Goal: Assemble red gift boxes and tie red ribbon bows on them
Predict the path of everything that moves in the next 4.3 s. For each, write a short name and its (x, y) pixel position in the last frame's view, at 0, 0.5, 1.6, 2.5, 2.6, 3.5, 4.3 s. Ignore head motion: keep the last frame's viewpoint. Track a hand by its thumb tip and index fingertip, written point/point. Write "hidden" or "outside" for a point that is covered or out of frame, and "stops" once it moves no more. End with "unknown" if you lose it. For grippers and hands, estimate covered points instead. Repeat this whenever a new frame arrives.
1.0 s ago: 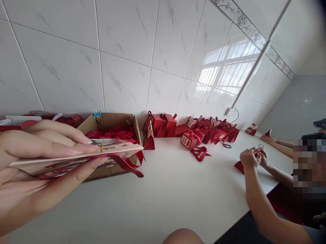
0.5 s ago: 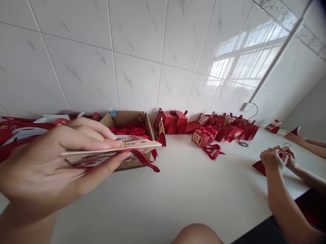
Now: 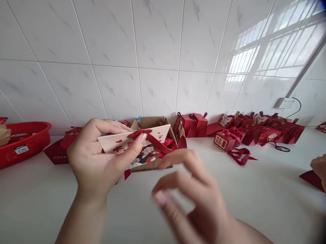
flat printed cream gift box: (137, 146) (137, 150) (168, 163) (159, 165) (161, 163) (155, 160) (162, 167)
red satin ribbon: (155, 142) (164, 147) (199, 153) (190, 165) (190, 166) (192, 175) (192, 167)
left hand: (140, 139)/(126, 139) (140, 137)/(122, 143) (171, 166)/(173, 176) (170, 163)/(169, 168) (169, 163)/(169, 168) (171, 167)/(170, 170) (175, 167)/(164, 168)
right hand: (177, 219)/(169, 212) (178, 151)/(175, 156) (191, 149)/(191, 134) (181, 162)/(175, 159) (181, 164)/(174, 161) (188, 173)/(175, 167) (184, 164)/(180, 155)

